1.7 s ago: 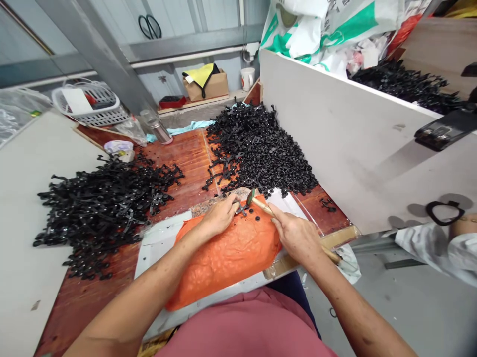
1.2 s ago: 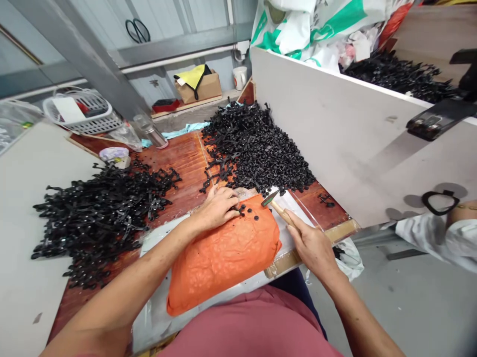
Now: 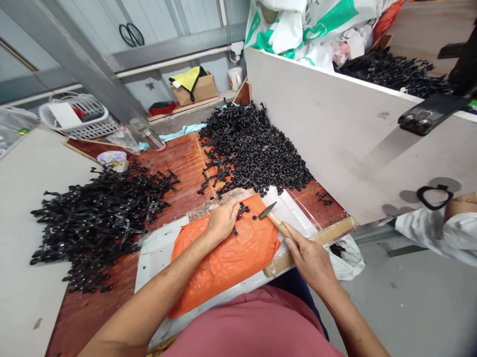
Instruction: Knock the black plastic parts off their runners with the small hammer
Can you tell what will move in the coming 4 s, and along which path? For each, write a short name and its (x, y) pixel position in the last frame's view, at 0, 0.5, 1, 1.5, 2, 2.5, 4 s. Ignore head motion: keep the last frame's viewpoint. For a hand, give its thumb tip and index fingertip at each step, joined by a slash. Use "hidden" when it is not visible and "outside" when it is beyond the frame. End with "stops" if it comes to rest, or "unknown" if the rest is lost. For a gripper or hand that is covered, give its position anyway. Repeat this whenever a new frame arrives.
small wooden-handled hammer: (287, 232) (287, 233) (287, 230) (278, 219) (275, 221) (287, 214) (290, 232)
left hand: (237, 205)/(237, 213) (237, 205)/(237, 213) (238, 207)/(240, 209) (238, 207)/(239, 212) (239, 207)/(239, 213) (240, 202)/(244, 196) (252, 213)/(249, 214)
right hand: (290, 239)/(284, 223) (290, 239)/(284, 223) (291, 235)/(284, 219) (280, 224)/(274, 205) (278, 226)/(271, 208) (281, 221)/(277, 203) (291, 237)/(286, 221)

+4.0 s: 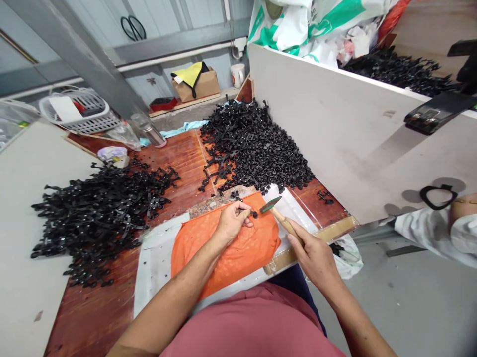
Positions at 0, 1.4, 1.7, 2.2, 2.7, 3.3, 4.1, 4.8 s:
small wooden-handled hammer: (291, 230) (308, 225) (309, 217) (319, 229) stops
black plastic runner with parts: (238, 201) (157, 180) hidden hidden hidden hidden hidden hidden
handful of small black plastic parts: hidden hidden hidden hidden hidden (265, 173) (236, 200) (221, 235)
left hand: (253, 211)/(250, 211) (153, 186)/(157, 183) (149, 196)/(150, 192) (244, 179)/(253, 172) (228, 156)/(228, 149) (258, 168)/(255, 166) (227, 186)/(234, 189) (207, 220)/(218, 217)
right hand: (291, 235)/(287, 219) (306, 228)/(303, 220) (302, 217)/(301, 206) (274, 198)/(270, 190) (269, 195)/(270, 182) (259, 171)/(267, 163) (238, 186)/(234, 189) (232, 216)/(227, 213)

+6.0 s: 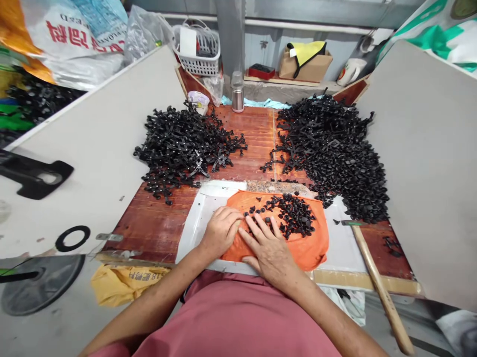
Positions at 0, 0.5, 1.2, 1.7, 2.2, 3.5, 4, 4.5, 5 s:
handful of small black plastic parts: (287, 213) (268, 219) (282, 213) (286, 211) (264, 220) (285, 212) (282, 211) (288, 211) (266, 220)
left hand: (237, 219)/(243, 220) (250, 212)/(255, 209) (245, 221)/(247, 225) (247, 220)/(245, 227) (250, 204)/(253, 207) (250, 221)/(246, 228) (248, 219)/(249, 223) (256, 218)/(251, 225) (256, 203)/(258, 206)
right hand: (240, 259)/(239, 228) (274, 218)/(270, 201) (266, 228)/(265, 232) (259, 233)/(258, 236) (270, 209)/(269, 211) (259, 224)/(260, 227) (264, 219)/(264, 225) (260, 229)/(260, 236) (273, 211)/(272, 213)

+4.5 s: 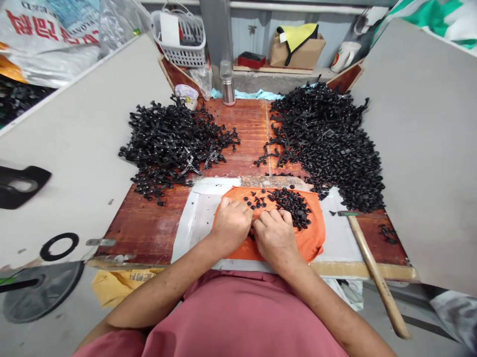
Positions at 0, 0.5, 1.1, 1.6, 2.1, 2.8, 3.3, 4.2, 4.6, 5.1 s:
handful of small black plastic parts: (283, 205) (262, 215) (263, 217) (266, 219) (265, 219) (271, 214) (272, 212) (279, 205) stops
left hand: (251, 214)/(246, 221) (251, 198)/(253, 201) (255, 190)/(253, 195) (259, 192)/(257, 198) (258, 192)/(256, 197) (266, 211)/(261, 216) (261, 214)/(259, 216) (261, 225)/(257, 230) (256, 216)/(254, 220) (241, 231)/(247, 234)
right hand: (256, 225)/(256, 232) (268, 205)/(268, 208) (265, 196)/(264, 198) (268, 194)/(270, 202) (270, 188)/(267, 189) (272, 208)/(271, 211) (275, 211)/(273, 213) (276, 225)/(275, 227) (269, 228)/(269, 233) (264, 235)/(261, 238)

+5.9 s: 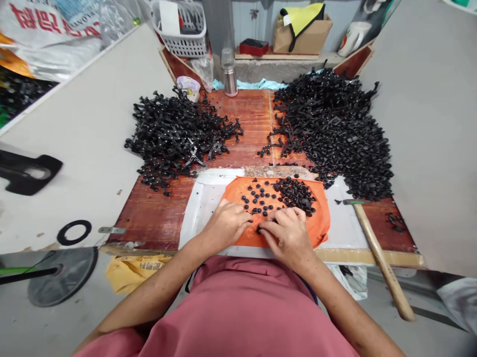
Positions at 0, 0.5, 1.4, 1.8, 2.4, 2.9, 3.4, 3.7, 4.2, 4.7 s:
left hand: (249, 221)/(250, 223) (241, 219)/(242, 226) (237, 218)/(237, 219) (237, 219)/(238, 223) (243, 204)/(242, 208) (235, 220)/(236, 221) (235, 214)/(236, 221) (239, 216)/(240, 220) (264, 220)/(262, 222) (253, 212)/(253, 216)
right hand: (264, 227)/(262, 227) (264, 224)/(259, 227) (257, 210)/(260, 216) (258, 206)/(255, 209) (256, 206)/(258, 210) (245, 214)/(249, 221) (293, 218)/(288, 216) (295, 227)/(290, 225) (292, 223)/(287, 217) (298, 223)/(294, 224)

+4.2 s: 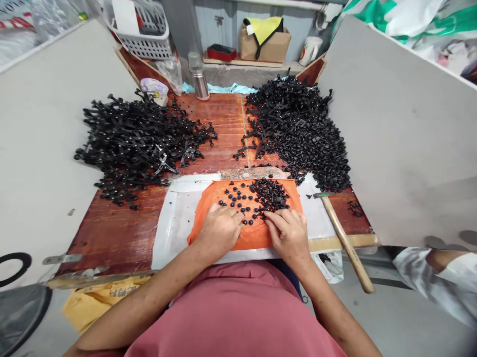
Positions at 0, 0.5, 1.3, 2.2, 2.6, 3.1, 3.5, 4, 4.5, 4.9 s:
handful of small black plastic parts: (259, 198) (261, 201) (262, 201) (263, 199) (264, 199) (258, 201) (246, 209) (250, 205) (250, 205) (261, 214)
left hand: (242, 222)/(240, 225) (230, 216)/(231, 220) (235, 216)/(233, 221) (251, 206)/(248, 211) (255, 197)/(255, 201) (245, 191)/(245, 196) (251, 185)/(251, 190) (248, 180)/(248, 184) (251, 181)/(249, 183) (269, 195)/(271, 200)
right hand: (268, 221)/(264, 217) (274, 221)/(271, 222) (266, 228)/(263, 229) (269, 217)/(265, 218) (265, 212)/(265, 219) (269, 209)/(264, 212) (258, 187)/(257, 192) (266, 184)/(261, 185) (272, 187)/(266, 187) (278, 193)/(265, 182)

